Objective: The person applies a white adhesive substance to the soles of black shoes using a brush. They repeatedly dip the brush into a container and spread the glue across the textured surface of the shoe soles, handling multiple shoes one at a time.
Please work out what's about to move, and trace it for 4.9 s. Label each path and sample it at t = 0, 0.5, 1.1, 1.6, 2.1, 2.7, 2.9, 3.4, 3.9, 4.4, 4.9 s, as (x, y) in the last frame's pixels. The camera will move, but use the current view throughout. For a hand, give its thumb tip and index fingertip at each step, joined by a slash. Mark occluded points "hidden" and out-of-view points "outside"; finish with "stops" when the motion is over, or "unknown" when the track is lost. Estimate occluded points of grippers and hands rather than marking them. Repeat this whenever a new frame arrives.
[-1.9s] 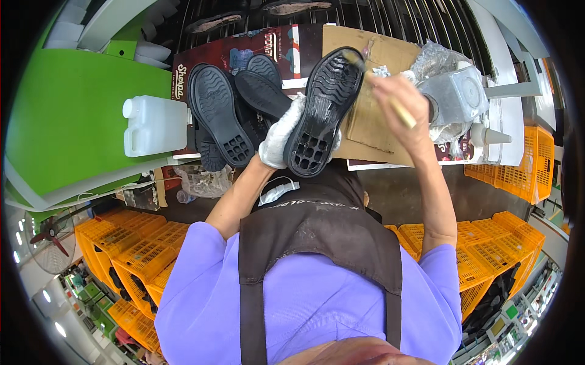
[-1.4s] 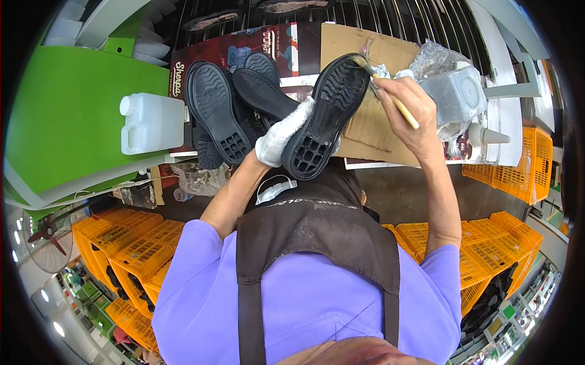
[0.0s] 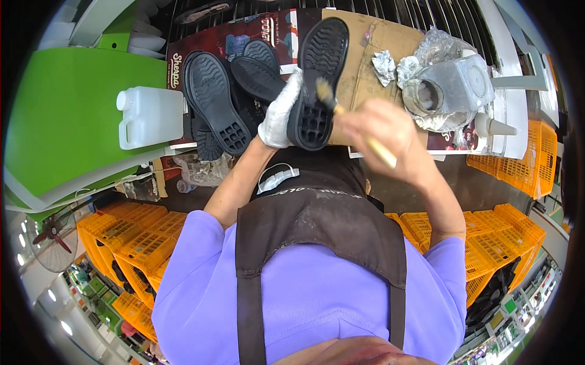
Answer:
wooden-handled glue brush: (355, 125) (379, 57) (358, 103) (377, 76) (394, 85) (395, 74) (393, 77) (373, 113) (373, 127) (374, 116) (370, 90)
black rubber shoe sole: (318, 84) (325, 88) (318, 78) (324, 93) (329, 109) (334, 106) (332, 104) (325, 90) (314, 72) (293, 63) (287, 63)
left hand: (285, 76)/(321, 77) (289, 73)/(332, 80) (283, 67)/(325, 74) (281, 66)/(335, 81) (283, 70)/(329, 85) (312, 99)/(333, 100) (310, 107)/(324, 104) (303, 82)/(331, 81) (297, 77)/(317, 70) (280, 84)/(309, 66) (254, 71)/(305, 59)
right hand: (349, 132)/(345, 119) (383, 59)/(369, 54) (359, 95)/(347, 97) (376, 87)/(367, 75) (391, 93)/(383, 83) (382, 71)/(385, 67) (380, 66)/(378, 76) (359, 116)/(361, 107) (355, 123)/(361, 121) (359, 103)/(359, 119) (398, 69)/(375, 80)

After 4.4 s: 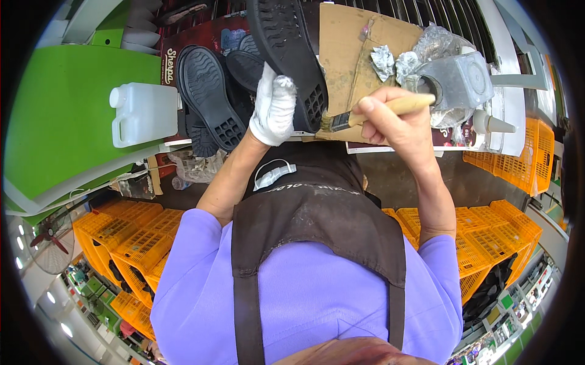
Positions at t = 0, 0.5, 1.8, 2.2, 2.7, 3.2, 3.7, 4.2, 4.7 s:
wooden-handled glue brush: (375, 111) (370, 85) (425, 89) (426, 90) (438, 98) (425, 98) (463, 121) (437, 102) (450, 121)
black rubber shoe sole: (291, 57) (285, 56) (271, 41) (326, 95) (343, 35) (346, 41) stops
black rubber shoe sole: (210, 98) (210, 98) (210, 98) (210, 98) (210, 98) (210, 98) (196, 74) (184, 20) (201, 17)
left hand: (279, 78)/(308, 60) (251, 65)/(304, 53) (231, 36)/(284, 24) (294, 87)/(330, 86) (307, 28)/(352, 39) (309, 128)/(329, 100) (284, 87)/(296, 46) (116, 63)/(118, 63) (199, 70)/(275, 50)
right hand: (360, 98)/(360, 115) (399, 64)/(376, 75) (450, 97)/(436, 88) (447, 96)/(436, 90) (459, 104)/(446, 95) (449, 104)/(435, 96) (465, 115)/(460, 111) (430, 94)/(432, 98) (440, 105)/(439, 110)

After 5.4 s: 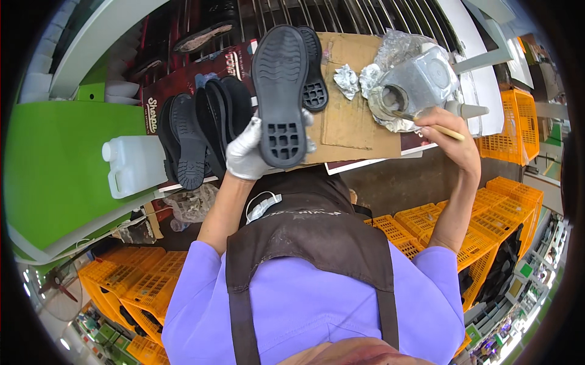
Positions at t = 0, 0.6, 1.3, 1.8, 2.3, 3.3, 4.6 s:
wooden-handled glue brush: (431, 126) (407, 136) (355, 134) (325, 141) (310, 148) (310, 152) (356, 97)
black rubber shoe sole: (281, 96) (267, 105) (283, 117) (285, 117) (294, 117) (311, 126) (312, 128)
left hand: (253, 122)/(297, 104) (328, 118)/(298, 71) (336, 124)/(329, 97) (336, 127)/(328, 103) (327, 140)/(324, 125) (328, 169)/(327, 163) (292, 156)/(312, 146)
right hand: (424, 130)/(420, 125) (417, 151)/(407, 123) (336, 162)/(352, 119) (303, 165)/(320, 130) (288, 169)/(304, 136) (291, 173)/(302, 139) (342, 94)/(347, 84)

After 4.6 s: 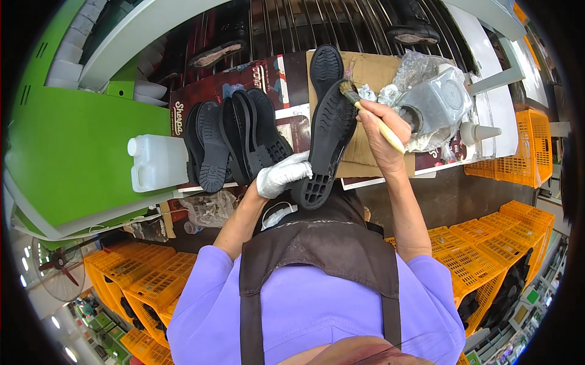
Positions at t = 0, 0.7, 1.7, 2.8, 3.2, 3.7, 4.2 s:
wooden-handled glue brush: (372, 116) (378, 136) (364, 135) (329, 176) (332, 178) (334, 172) (394, 139)
black rubber shoe sole: (330, 144) (318, 134) (322, 146) (309, 127) (321, 144) (325, 165) (320, 145)
left hand: (310, 169)/(329, 161) (278, 147)/(314, 150) (286, 154)/(314, 158) (272, 117)/(309, 117) (292, 124)/(315, 129) (312, 139)/(328, 161) (296, 131)/(328, 146)
right hand: (359, 113)/(364, 103) (369, 140)/(376, 125) (352, 137)/(356, 124) (316, 184)/(318, 169) (325, 195)/(320, 172) (345, 188)/(330, 179) (393, 149)/(387, 142)

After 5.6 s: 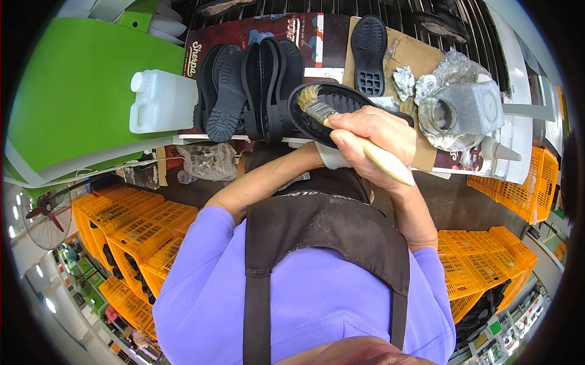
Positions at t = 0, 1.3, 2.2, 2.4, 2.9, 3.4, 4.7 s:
wooden-handled glue brush: (352, 135) (398, 89) (397, 126) (419, 97) (404, 92) (362, 149) (397, 119)
black rubber shoe sole: (346, 111) (349, 100) (350, 103) (350, 101) (348, 101) (339, 96) (347, 99)
left hand: (372, 150)/(378, 142) (315, 105)/(348, 108) (326, 100)/(350, 107) (324, 102)/(348, 104) (320, 98)/(346, 102) (299, 87)/(332, 90) (334, 107)/(348, 90)
right hand: (332, 131)/(338, 122) (393, 97)/(391, 83) (386, 125)/(384, 119) (410, 93)/(407, 86) (402, 85)/(392, 88) (367, 163)/(352, 152) (384, 104)/(376, 119)

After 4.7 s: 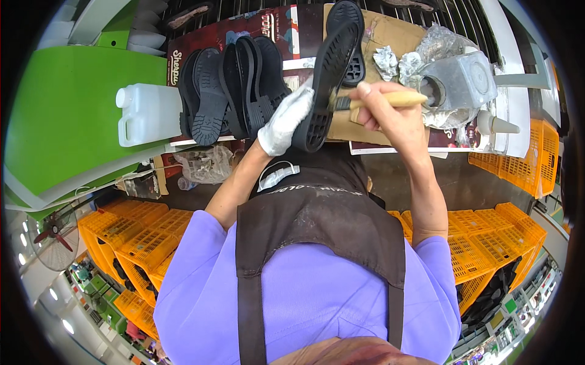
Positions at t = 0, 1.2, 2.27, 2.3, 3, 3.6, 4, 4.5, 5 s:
wooden-handled glue brush: (377, 100) (376, 144) (396, 122) (395, 122) (393, 123) (430, 110) (446, 114) (447, 133) (425, 122)
black rubber shoe sole: (324, 87) (306, 72) (308, 95) (309, 95) (304, 92) (308, 78) (312, 66) hidden hidden
left hand: (310, 96)/(325, 78) (261, 74)/(304, 74) (330, 135)/(344, 105) (330, 137)/(344, 109) (336, 141)/(345, 101) (274, 82)/(315, 85) (263, 66)/(321, 70) unknown
right hand: (360, 86)/(356, 103) (377, 157)/(367, 146) (414, 136)/(398, 116) (414, 136)/(398, 116) (410, 134)/(394, 116) (444, 117)/(430, 104) (457, 119)/(447, 108) (455, 133)/(447, 124) (436, 125)/(426, 114)

